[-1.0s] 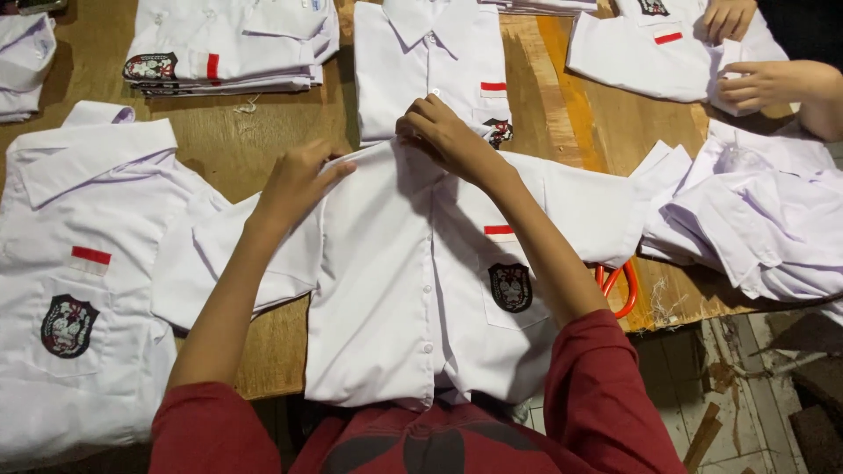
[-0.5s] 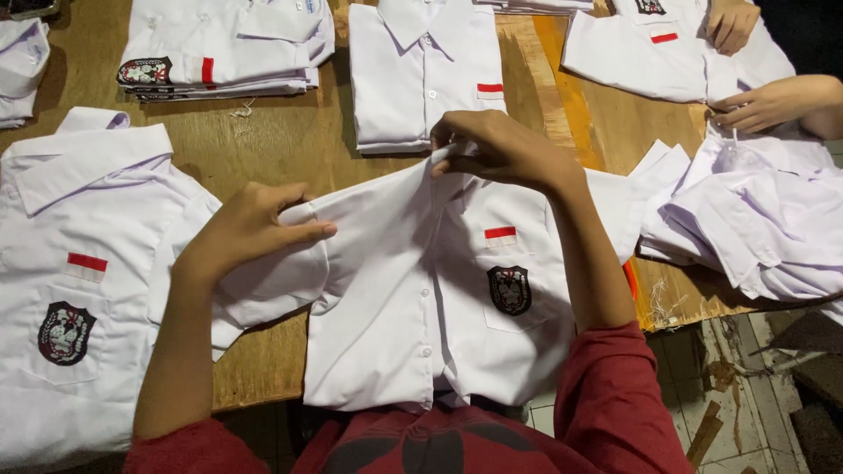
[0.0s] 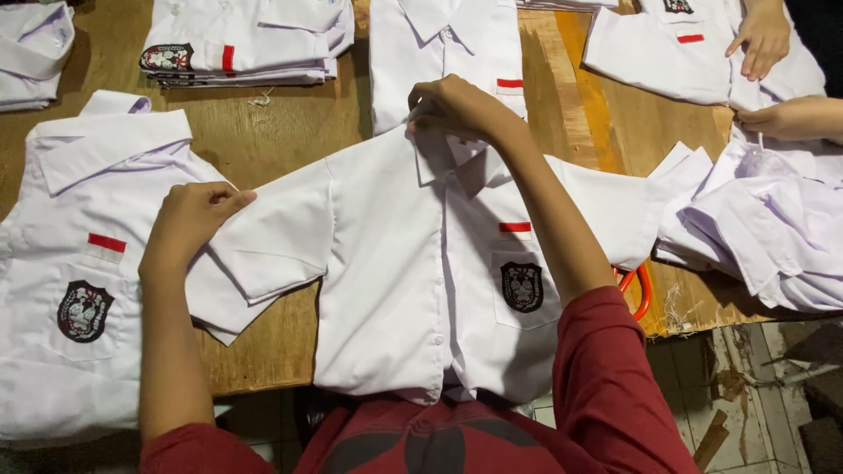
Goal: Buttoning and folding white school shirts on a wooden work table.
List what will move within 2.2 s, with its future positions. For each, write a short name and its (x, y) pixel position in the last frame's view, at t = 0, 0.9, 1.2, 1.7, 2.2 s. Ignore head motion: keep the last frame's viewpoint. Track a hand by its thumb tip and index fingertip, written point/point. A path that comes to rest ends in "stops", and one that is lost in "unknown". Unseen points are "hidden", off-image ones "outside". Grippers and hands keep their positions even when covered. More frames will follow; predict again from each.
left hand: (252, 194)/(242, 214) (284, 279)/(246, 274) (221, 246)/(181, 233) (335, 334)/(337, 344) (319, 352)/(313, 344)
right hand: (422, 128)/(419, 115) (418, 123)/(420, 110) (421, 117)/(423, 102) (416, 108)/(418, 104) (413, 96)/(402, 86)

